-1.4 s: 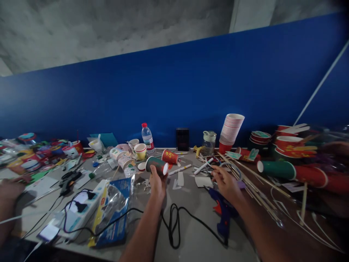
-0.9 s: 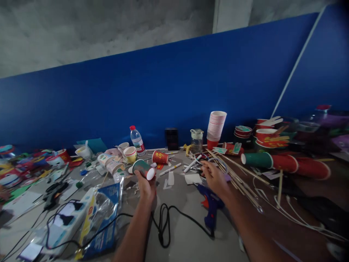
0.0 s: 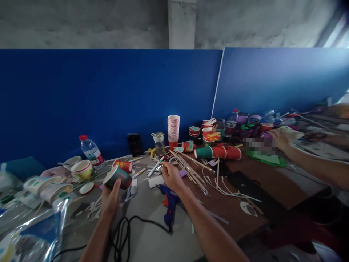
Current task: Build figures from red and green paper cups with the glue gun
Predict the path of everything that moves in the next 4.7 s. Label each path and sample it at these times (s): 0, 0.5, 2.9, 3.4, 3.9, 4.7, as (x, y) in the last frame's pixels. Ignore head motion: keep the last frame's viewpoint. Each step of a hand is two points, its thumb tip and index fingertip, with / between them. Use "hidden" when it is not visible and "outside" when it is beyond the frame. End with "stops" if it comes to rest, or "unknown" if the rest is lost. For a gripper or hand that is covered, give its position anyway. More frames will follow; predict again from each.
green paper cup: (118, 178) (123, 183) (126, 182) (133, 186) (133, 180) (133, 180)
red paper cup with long teal-and-white tabs: (186, 146) (186, 146) (192, 131) (158, 170) (144, 179) (140, 191)
left hand: (119, 178)/(116, 177) (130, 184)/(120, 180) (126, 182)/(123, 179) (131, 186)/(124, 177) (122, 186)/(119, 176) (133, 189)/(137, 186)
right hand: (162, 169)/(158, 164) (163, 169)/(159, 164) (197, 134)/(196, 132) (167, 165)/(161, 172) (153, 176)/(149, 179) (146, 188)/(145, 185)

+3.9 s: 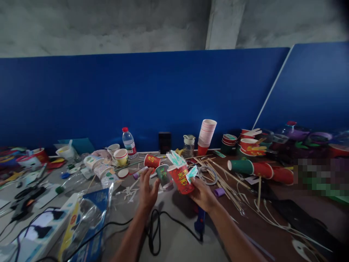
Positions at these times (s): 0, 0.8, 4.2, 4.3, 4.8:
red paper cup with long teal-and-white tabs: (182, 179) (175, 188) (164, 204) stops
red paper cup with gold print and side flaps: (152, 161) (152, 161) (153, 153) (153, 149) (166, 179)
left hand: (157, 179)/(154, 169) (168, 184)/(170, 183) (162, 183)/(161, 192) (158, 180)/(157, 188) (164, 193)/(158, 165)
right hand: (190, 178)/(184, 179) (181, 187)/(179, 183) (150, 157)/(152, 157) (153, 157)/(156, 157) (171, 201)/(167, 190)

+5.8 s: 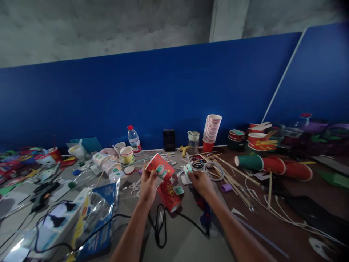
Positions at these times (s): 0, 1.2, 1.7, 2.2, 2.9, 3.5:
red paper cup with gold print and side flaps: (160, 168) (176, 168) (184, 162) (182, 166) (186, 163) (189, 160)
small teal-and-white paper cutout: (189, 172) hidden (189, 187) stops
left hand: (154, 170)/(154, 164) (161, 173)/(162, 169) (174, 179)/(174, 176) (183, 185)/(180, 178) (163, 177)/(168, 175) (154, 167)/(151, 169)
right hand: (189, 172)/(192, 180) (184, 175)/(181, 167) (189, 171)/(188, 163) (186, 173)/(184, 165) (191, 168)/(191, 171) (194, 167)/(195, 164)

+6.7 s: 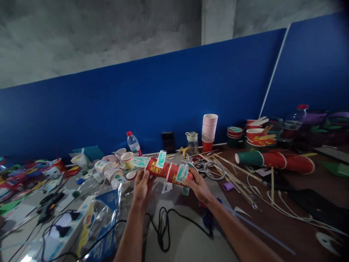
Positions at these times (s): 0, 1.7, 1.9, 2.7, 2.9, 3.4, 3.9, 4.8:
red paper cup with long teal-and-white tabs: (158, 167) (145, 171) (145, 171) (152, 172) (152, 172) stops
red paper cup with gold print and side flaps: (179, 175) (162, 176) (160, 174) (152, 195) stops
blue hot glue gun: (210, 210) (210, 210) (210, 210) (207, 208) (204, 204) (216, 212) (211, 199) (180, 183)
left hand: (148, 170)/(147, 170) (132, 171)/(136, 160) (133, 170)/(136, 160) (141, 170)/(144, 161) (141, 170)/(145, 160) (143, 170)/(147, 161) (146, 171)/(148, 163) (143, 171)/(150, 163)
right hand: (183, 179)/(182, 169) (168, 175)/(172, 173) (165, 173)/(168, 169) (208, 211)/(215, 200) (205, 210)/(212, 196) (226, 217)/(227, 212) (222, 200)/(214, 201) (187, 190)/(182, 187)

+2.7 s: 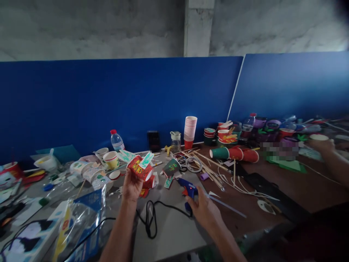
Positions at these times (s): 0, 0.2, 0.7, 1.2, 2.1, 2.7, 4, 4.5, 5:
blue hot glue gun: (189, 191) (187, 189) (196, 192) (195, 173) (173, 171) (173, 173) (170, 178) stops
left hand: (128, 168)/(131, 159) (129, 167)/(132, 158) (130, 167)/(133, 158) (133, 168)/(135, 160) stops
right hand: (190, 197)/(195, 189) (187, 198)/(192, 186) (203, 199)/(204, 196) (200, 183)/(194, 186) (173, 180)/(168, 179) (171, 182)/(168, 183) (168, 184)/(166, 180) (168, 182)/(167, 180) (168, 182)/(169, 185)

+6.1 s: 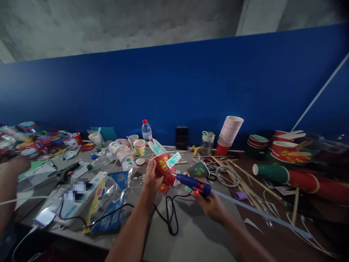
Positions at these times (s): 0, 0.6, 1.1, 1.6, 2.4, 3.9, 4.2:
red paper cup with long teal-and-white tabs: (165, 168) (161, 164) (154, 161) (153, 160) (152, 159) (156, 161) (157, 161)
red paper cup with gold print and side flaps: (166, 186) (166, 186) (166, 186) (166, 186) (164, 178) (180, 169) (180, 172)
blue hot glue gun: (197, 186) (200, 181) (196, 184) (201, 208) (208, 217) stops
left hand: (154, 158)/(158, 152) (149, 158)/(157, 152) (142, 159)/(150, 151) (139, 158)/(146, 150) (138, 159)/(145, 150) (143, 158)/(148, 150) (144, 158)/(151, 150)
right hand: (192, 191)/(189, 184) (194, 184)/(193, 188) (206, 188)/(206, 190) (209, 200)/(207, 207) (173, 181)/(172, 168) (196, 169)/(191, 173) (195, 170)/(190, 175)

